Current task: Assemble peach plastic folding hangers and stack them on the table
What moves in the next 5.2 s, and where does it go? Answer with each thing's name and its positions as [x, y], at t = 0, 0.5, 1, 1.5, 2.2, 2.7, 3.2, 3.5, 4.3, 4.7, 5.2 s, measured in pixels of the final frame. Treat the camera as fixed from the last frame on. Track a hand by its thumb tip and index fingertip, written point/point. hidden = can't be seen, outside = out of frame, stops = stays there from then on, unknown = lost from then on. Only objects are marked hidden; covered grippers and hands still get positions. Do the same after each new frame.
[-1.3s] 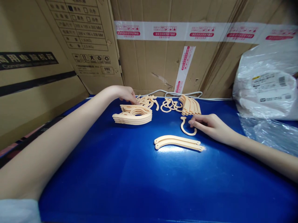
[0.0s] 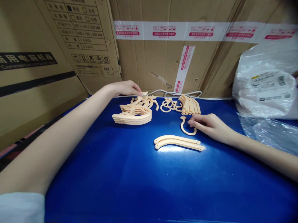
small peach hanger clip: [142, 95] [141, 98] [143, 91] [166, 124] [168, 123] stops
small peach hanger clip: hidden hidden [147, 85] [170, 119] stops
left hand: [143, 95]/[141, 96] [145, 99]/[143, 100] [149, 87]/[148, 85] [172, 120]/[173, 117] [175, 115]/[176, 112] [179, 151]/[172, 137] [171, 141]/[171, 140] [173, 142]/[173, 140] [175, 143]/[172, 140] [175, 144]/[173, 139] [172, 146]/[168, 146]
right hand: [188, 123]/[194, 129] [189, 123]/[193, 129] [189, 123]/[193, 129] [188, 123]/[193, 129] [189, 124]/[194, 130] [189, 124]/[193, 129] [189, 125]/[193, 129] [188, 124]/[193, 129] [188, 125]/[193, 129] [189, 124]/[191, 127] [192, 123]/[181, 121]

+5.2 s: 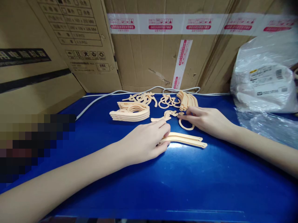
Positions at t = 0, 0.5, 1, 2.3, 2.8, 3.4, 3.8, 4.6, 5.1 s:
peach plastic hanger hook: [182, 126] [183, 113] [187, 104] [183, 109] [183, 108] [183, 109] [183, 110] [184, 101] [182, 106]
peach curved hanger arm: [182, 140] [187, 145] [188, 144] [153, 131] [152, 135] [153, 134] [152, 133] [153, 131] [157, 130]
left hand: [168, 141]/[164, 141] [170, 145]/[165, 145] [177, 129]/[176, 128] [170, 135]/[166, 131] [163, 139]/[157, 137] [165, 137]/[162, 133] [163, 136]/[159, 135] [165, 133]/[160, 136] [169, 132]/[170, 129]
right hand: [189, 118]/[178, 117] [189, 117]/[190, 118] [182, 115]/[187, 119] [183, 115]/[185, 120] [183, 116]/[185, 121] [183, 116]/[185, 121] [183, 117]/[185, 121] [181, 113]/[180, 116] [180, 115]/[178, 110]

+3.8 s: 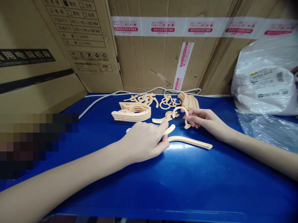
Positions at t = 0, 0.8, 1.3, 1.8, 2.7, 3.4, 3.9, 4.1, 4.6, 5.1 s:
peach plastic hanger hook: [185, 110] [187, 102] [184, 106] [184, 107] [186, 111] [187, 111] [183, 111] [182, 109] [174, 108] [172, 106]
peach curved hanger arm: [154, 133] [156, 131] [160, 130] [161, 128] [159, 131] [157, 131] [149, 136] [148, 137] [152, 140] [151, 139]
peach curved hanger arm: [189, 141] [189, 141] [189, 141] [189, 141] [189, 141] [189, 141] [189, 141] [189, 141] [186, 137] [190, 133]
left hand: [165, 136]/[161, 135] [167, 133]/[162, 136] [171, 132]/[172, 129] [171, 132]/[176, 126] [166, 134]/[171, 132] [166, 133]/[170, 130] [173, 129]/[170, 134] [172, 129]/[170, 132] [172, 129]/[170, 125] [173, 126]/[170, 123]
right hand: [185, 118]/[187, 121] [184, 114]/[183, 117] [183, 116]/[180, 110] [183, 115]/[183, 113] [183, 119]/[178, 103] [182, 119]/[176, 105] [185, 115]/[176, 119] [179, 130]/[176, 133] [177, 139]/[173, 138] [183, 132]/[178, 136]

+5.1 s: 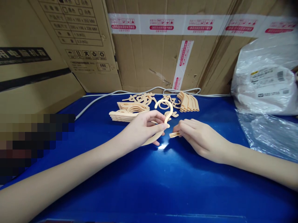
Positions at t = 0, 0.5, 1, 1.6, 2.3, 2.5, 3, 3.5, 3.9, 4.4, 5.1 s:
peach plastic hanger hook: [170, 106] [171, 106] [173, 108] [174, 112] [175, 117] [174, 115] [175, 114] [175, 114] [175, 114] [176, 116] [177, 117]
peach curved hanger arm: [148, 141] [148, 141] [149, 142] [148, 145] [148, 148] [147, 148] [148, 148] [147, 148] [147, 147] [149, 148] [147, 143]
left hand: [171, 127]/[168, 124] [172, 127]/[169, 123] [172, 128]/[171, 126] [172, 129]/[174, 127] [175, 135]/[174, 135] [173, 134]/[171, 133] [173, 135]/[171, 134] [172, 135]/[169, 134] [173, 138]/[170, 135] [173, 139]/[171, 136] [174, 137]/[172, 140]
right hand: [182, 134]/[176, 137] [183, 133]/[174, 134] [176, 138]/[173, 134] [176, 139]/[177, 140] [175, 140]/[178, 140] [176, 141]/[178, 142] [175, 142]/[178, 143] [176, 142]/[177, 143] [176, 142]/[178, 144] [175, 142]/[179, 144] [174, 141]/[182, 139]

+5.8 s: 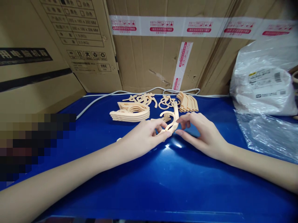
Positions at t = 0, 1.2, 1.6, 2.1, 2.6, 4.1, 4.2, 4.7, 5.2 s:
peach plastic hanger hook: [172, 115] [180, 121] [182, 119] [181, 120] [179, 124] [179, 121] [180, 120] [186, 119] [183, 118]
peach curved hanger arm: [147, 138] [185, 140] [186, 136] [185, 137] [183, 139] [185, 137] [187, 137] [184, 138] [184, 135]
peach curved hanger arm: [176, 116] [182, 116] [183, 115] [183, 116] [181, 120] [179, 117] [183, 116] [188, 113] [187, 113]
small peach hanger clip: [166, 119] [166, 119] [166, 119] [165, 121] [159, 128] [162, 121] [164, 122] [168, 123] [166, 128]
left hand: [173, 133]/[169, 134] [172, 143]/[168, 141] [172, 139]/[166, 136] [167, 132]/[160, 133] [161, 131]/[153, 129] [171, 122]/[165, 116] [171, 124]/[167, 120] [169, 127]/[165, 129] [166, 130]/[162, 133]
right hand: [178, 132]/[177, 125] [186, 119]/[178, 115] [184, 116]/[180, 114] [183, 117]/[179, 115] [182, 120]/[176, 120] [175, 139]/[176, 139] [176, 140]/[176, 139] [177, 141]/[173, 137] [177, 138]/[171, 131]

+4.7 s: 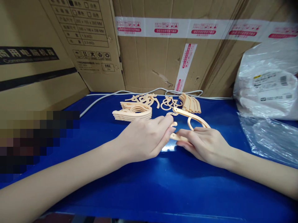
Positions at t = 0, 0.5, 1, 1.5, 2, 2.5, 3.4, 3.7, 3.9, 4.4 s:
peach plastic hanger hook: [189, 121] [186, 120] [183, 124] [192, 110] [186, 118] [188, 118] [185, 119] [185, 120] [182, 122] [183, 121]
peach curved hanger arm: [192, 115] [191, 115] [188, 123] [198, 105] [191, 112] [193, 111] [190, 114] [190, 114] stops
small peach hanger clip: [173, 125] [169, 129] [168, 128] [167, 127] [167, 130] [168, 131] [168, 131] [168, 132] [167, 134] [166, 134]
left hand: [172, 129]/[168, 130] [169, 131]/[164, 134] [168, 128]/[161, 134] [167, 128]/[161, 132] [167, 129]/[160, 136] [169, 137]/[161, 136] [168, 135]/[161, 134] [168, 134]/[159, 134] [168, 134]/[158, 135] [168, 137]/[159, 137]
right hand: [180, 143]/[176, 138] [180, 140]/[174, 132] [181, 139]/[173, 132] [178, 140]/[171, 133] [179, 138]/[176, 132] [180, 139]/[177, 134] [178, 138]/[177, 136] [178, 138]/[176, 136] [177, 140]/[177, 141] [177, 140]/[178, 140]

